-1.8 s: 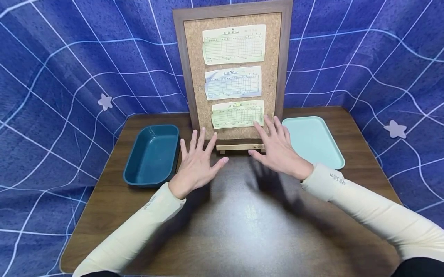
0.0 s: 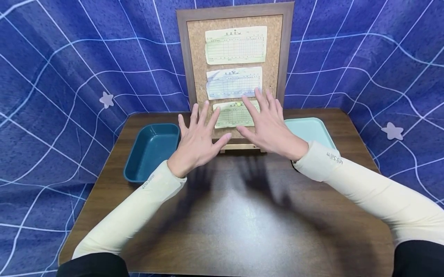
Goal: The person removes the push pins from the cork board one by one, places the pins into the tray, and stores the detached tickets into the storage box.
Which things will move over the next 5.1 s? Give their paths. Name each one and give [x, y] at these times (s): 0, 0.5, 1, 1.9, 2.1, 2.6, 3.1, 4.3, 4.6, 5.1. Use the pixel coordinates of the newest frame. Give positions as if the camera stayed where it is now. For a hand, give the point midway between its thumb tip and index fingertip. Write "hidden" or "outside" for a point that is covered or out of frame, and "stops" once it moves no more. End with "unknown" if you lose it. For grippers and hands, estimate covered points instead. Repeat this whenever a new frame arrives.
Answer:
left hand: [220, 121] [221, 112] [216, 100] [213, 85] [211, 84] [210, 76] [203, 64] [202, 53] stops
right hand: [235, 112] [236, 103] [238, 88] [240, 73] [239, 71] [236, 64] [236, 56] [235, 34] stops

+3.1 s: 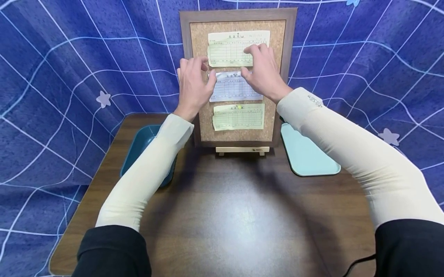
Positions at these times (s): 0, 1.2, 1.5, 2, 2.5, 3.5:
left hand: [206, 66] [204, 54] [206, 51] [206, 53] [207, 49] [207, 48]
right hand: [239, 59] [239, 37] stops

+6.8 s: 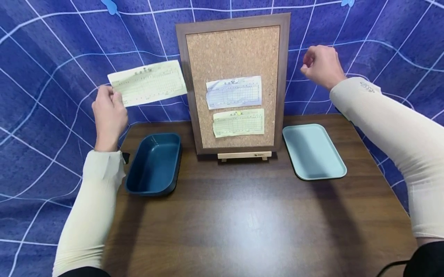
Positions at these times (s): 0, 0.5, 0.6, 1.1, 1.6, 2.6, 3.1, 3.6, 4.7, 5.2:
pale green paper ticket: hidden [145, 119] [144, 126] [150, 142] [152, 147] [161, 158] [161, 158] [161, 162] [154, 155] [154, 155]

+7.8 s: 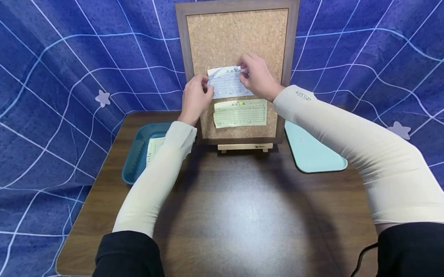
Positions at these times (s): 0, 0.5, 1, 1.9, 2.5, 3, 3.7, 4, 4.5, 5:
pale blue paper ticket: [234, 82] [234, 82] [233, 83] [231, 83] [233, 81] [229, 81] [217, 80] [208, 82] [196, 86] [173, 94]
small blue push pin: [237, 68] [238, 69] [236, 69] [236, 69] [246, 74] [255, 79] [271, 83] [275, 84] [287, 87] [296, 94]
left hand: [205, 83] [207, 82] [207, 82] [206, 81] [206, 80] [197, 79] [185, 81] [175, 83] [162, 89] [139, 99]
right hand: [235, 70] [235, 69] [234, 71] [234, 72] [244, 74] [253, 78] [271, 81] [278, 81] [287, 82] [295, 92]

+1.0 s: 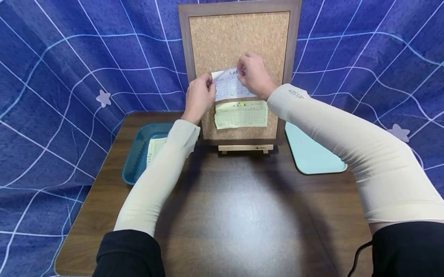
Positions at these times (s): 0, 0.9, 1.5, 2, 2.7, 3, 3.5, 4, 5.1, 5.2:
pale blue paper ticket: [234, 85] [233, 84] [235, 83] [232, 83] [221, 82] [212, 84] [200, 88] [178, 96] [152, 141] [157, 145]
small blue push pin: [238, 71] [238, 70] [248, 75] [257, 81] [272, 84] [277, 86] [288, 88] [297, 95] [306, 129] [305, 134]
left hand: [209, 83] [208, 82] [208, 81] [199, 80] [186, 82] [177, 84] [164, 90] [141, 100] [119, 141] [123, 144]
right hand: [235, 73] [236, 73] [245, 76] [255, 80] [272, 82] [280, 82] [288, 84] [296, 94] [304, 128] [303, 132]

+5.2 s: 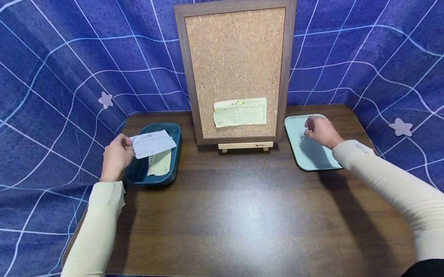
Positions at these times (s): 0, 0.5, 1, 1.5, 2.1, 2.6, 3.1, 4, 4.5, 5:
pale blue paper ticket: [153, 144] [160, 148] [158, 151] [161, 154] stops
small blue push pin: [305, 132] [301, 138] [301, 143] [301, 144] hidden hidden hidden hidden hidden hidden
left hand: [124, 145] [139, 157] [147, 164] [148, 162] [157, 151] [168, 138] [183, 128] [200, 114] [210, 111] [211, 109]
right hand: [303, 129] [300, 138] [299, 142] [299, 143] [300, 139] [292, 124] [283, 120] [256, 107] [243, 104] [238, 104]

